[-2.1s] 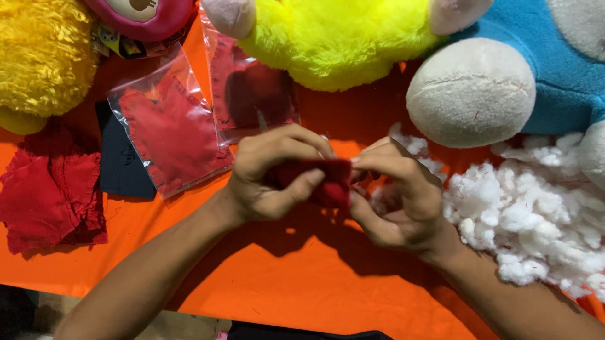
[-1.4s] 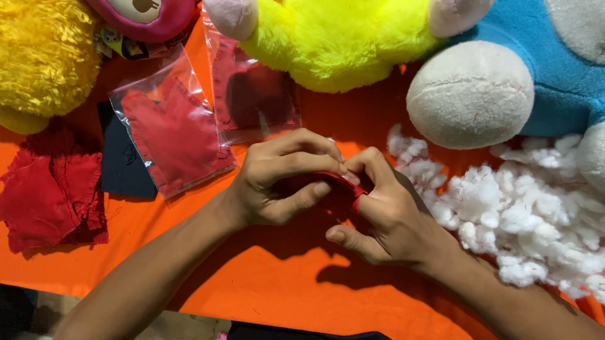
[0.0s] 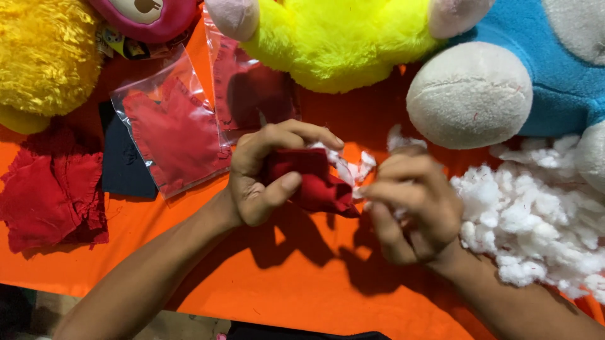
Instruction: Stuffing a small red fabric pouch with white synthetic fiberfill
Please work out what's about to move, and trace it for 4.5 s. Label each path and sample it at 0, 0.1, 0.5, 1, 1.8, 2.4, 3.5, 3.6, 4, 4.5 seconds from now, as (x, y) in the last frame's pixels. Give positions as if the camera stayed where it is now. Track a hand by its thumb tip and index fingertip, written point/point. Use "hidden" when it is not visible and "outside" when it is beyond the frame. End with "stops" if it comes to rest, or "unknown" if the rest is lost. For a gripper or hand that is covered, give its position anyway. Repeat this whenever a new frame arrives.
small red fabric pouch: (310, 179) (310, 178) (316, 178) (314, 176) (327, 175) (309, 157) (313, 171) stops
white fiberfill tuft: (352, 170) (348, 170) (350, 171) (360, 165) (387, 186) (422, 190) (380, 191) (371, 185) (382, 186) (365, 182)
left hand: (296, 172)/(303, 152) (296, 179)/(307, 151) (304, 192)/(314, 156) (294, 198)/(311, 152) (313, 192)/(326, 151) (301, 162)/(291, 146) (314, 179)/(298, 164) stops
right hand: (377, 199)/(366, 190) (370, 181)/(364, 164) (355, 178)/(348, 162) (361, 176)/(353, 142) (385, 178)/(384, 186) (393, 165)/(414, 161) (386, 188)/(373, 164) (370, 186)/(376, 166) (389, 199)/(406, 197) (376, 193)/(387, 188)

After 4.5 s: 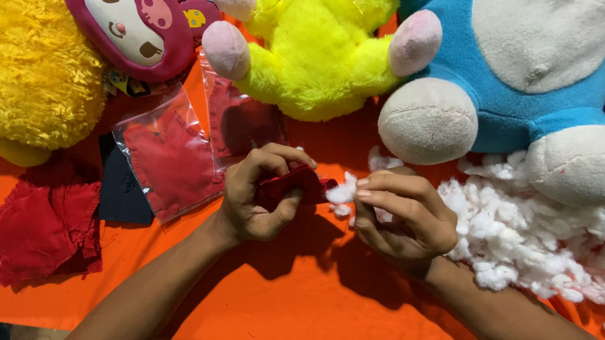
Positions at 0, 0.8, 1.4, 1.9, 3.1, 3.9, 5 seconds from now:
small red fabric pouch: (295, 187) (299, 195) (311, 192) (313, 194) (312, 195) (311, 198) (304, 184)
left hand: (302, 192)/(288, 181) (307, 199)/(298, 191) (313, 191)/(317, 187) (317, 193)/(321, 192) (316, 191)/(316, 180) (313, 198)/(316, 182) (304, 189)/(306, 164)
right hand: (352, 202)/(361, 197) (339, 212)/(353, 201) (336, 197)/(337, 192) (348, 198)/(347, 170) (318, 218)/(334, 176) (318, 222)/(329, 175) (313, 223)/(353, 159)

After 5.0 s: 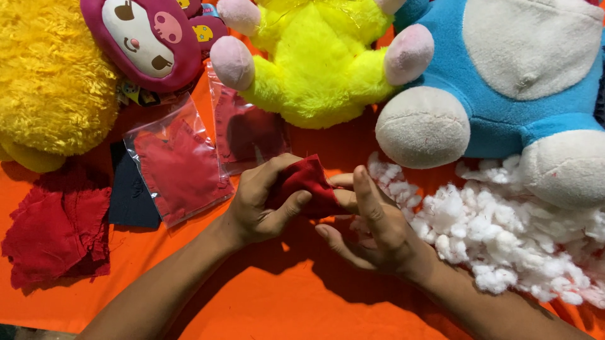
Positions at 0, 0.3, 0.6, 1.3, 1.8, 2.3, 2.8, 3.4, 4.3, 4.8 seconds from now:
small red fabric pouch: (306, 187) (306, 187) (311, 196) (307, 197) (318, 202) (311, 200) (318, 207) (313, 204) (315, 201) (305, 192)
left hand: (306, 192)/(308, 169) (310, 192)/(311, 168) (311, 199)/(316, 174) (305, 202)/(321, 180) (313, 205)/(325, 187) (296, 208)/(319, 188) (310, 206)/(333, 190) (302, 205)/(322, 190) (302, 192)/(316, 186) (300, 189)/(295, 184)
right hand: (314, 225)/(352, 162) (315, 227)/(337, 164) (330, 215)/(347, 188) (326, 216)/(328, 212) (323, 210)/(334, 224) (327, 212)/(335, 228) (324, 215)/(320, 217) (322, 225)/(331, 229) (313, 225)/(335, 226) (316, 221)/(321, 211)

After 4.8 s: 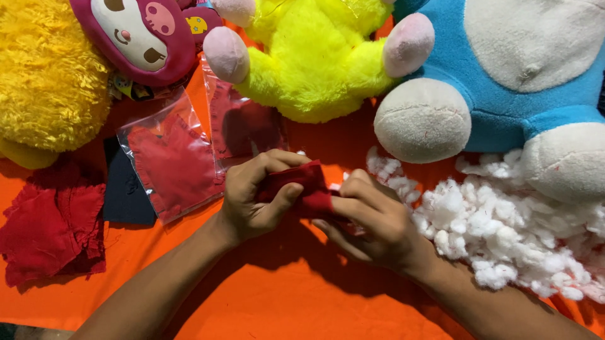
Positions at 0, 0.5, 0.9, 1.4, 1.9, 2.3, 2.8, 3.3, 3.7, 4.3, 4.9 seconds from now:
small red fabric pouch: (302, 189) (307, 228) (297, 184) (298, 181) (298, 181) (297, 179) (301, 188) (305, 192) (301, 183) (306, 190) (309, 192)
white fiberfill tuft: hidden (329, 202) (351, 194) (329, 186) hidden hidden hidden hidden hidden hidden hidden
left hand: (297, 186)/(293, 180) (302, 232)/(302, 222) (275, 155)/(276, 151) (284, 154)/(281, 151) (308, 170)/(296, 160) (302, 164)/(290, 154) (310, 183)/(307, 169) (308, 186)/(308, 171) (286, 169)/(289, 157) (298, 174)/(307, 168) (297, 174)/(307, 170)
right hand: (314, 217)/(319, 207) (326, 202)/(325, 191) (340, 201)/(356, 205) (336, 202)/(330, 190) (336, 191)/(328, 165) (331, 188)/(331, 174) (312, 211)/(308, 197) (310, 220)/(306, 205) (324, 206)/(319, 187) (306, 212)/(301, 198) (310, 216)/(301, 205)

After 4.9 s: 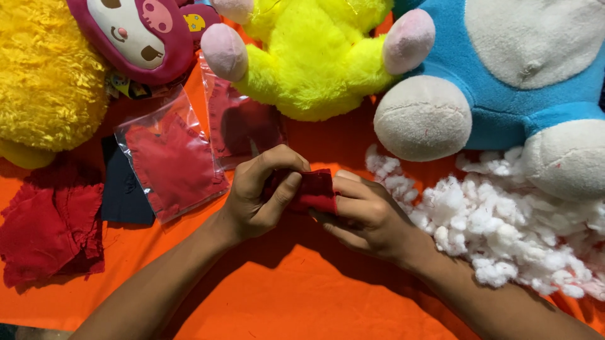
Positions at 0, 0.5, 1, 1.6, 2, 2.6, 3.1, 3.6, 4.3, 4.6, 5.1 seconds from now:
small red fabric pouch: (308, 190) (307, 179) (307, 181) (307, 185) (307, 182) (309, 181) (308, 179) (307, 181) (292, 170) (303, 210) (307, 206)
white fiberfill tuft: (344, 176) (344, 176) (344, 176) (344, 176) (344, 176) (344, 176) (344, 176) (344, 176) (346, 169) (318, 184) (316, 179)
left hand: (296, 172)/(306, 168) (290, 166)/(295, 158) (296, 169)/(297, 161) (299, 168)/(301, 161) (297, 169)/(297, 159) (301, 172)/(305, 156) (301, 171)/(304, 163) (304, 173)/(307, 163) (272, 159)/(271, 152) (294, 202)/(312, 191) (306, 199)/(307, 193)
right hand: (309, 214)/(300, 203) (316, 207)/(316, 196) (306, 203)/(304, 195) (308, 210)/(306, 209) (315, 205)/(310, 200) (329, 211)/(324, 210) (327, 205)/(319, 189) (315, 213)/(310, 194) (348, 197)/(336, 172) (331, 201)/(326, 183) (324, 213)/(328, 209)

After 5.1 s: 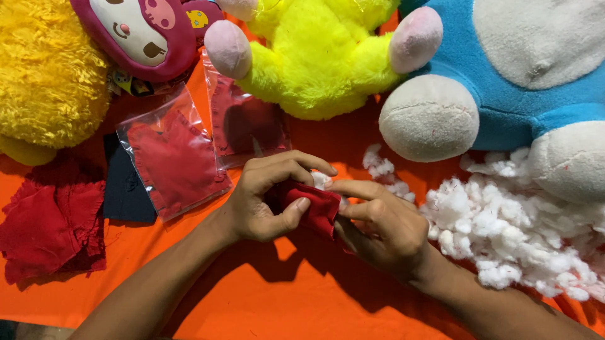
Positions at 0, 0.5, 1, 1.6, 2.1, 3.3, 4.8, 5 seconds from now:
small red fabric pouch: (312, 207) (313, 210) (304, 188) (300, 182) (301, 180) (311, 181) (317, 185) (319, 195)
white fiberfill tuft: (321, 179) (327, 192) (300, 154) (298, 148) (299, 148) (264, 142) hidden hidden
left hand: (310, 199)/(312, 193) (319, 207)/(316, 202) (300, 173)/(300, 171) (297, 166)/(297, 161) (299, 168)/(300, 163) (265, 140)/(282, 136) (295, 192)/(306, 178) (299, 199)/(311, 185)
right hand: (329, 214)/(332, 209) (342, 205)/(336, 191) (368, 210)/(353, 211) (348, 204)/(333, 190) (348, 198)/(329, 177) (349, 185)/(349, 181) (334, 200)/(338, 181) (332, 206)/(336, 198)

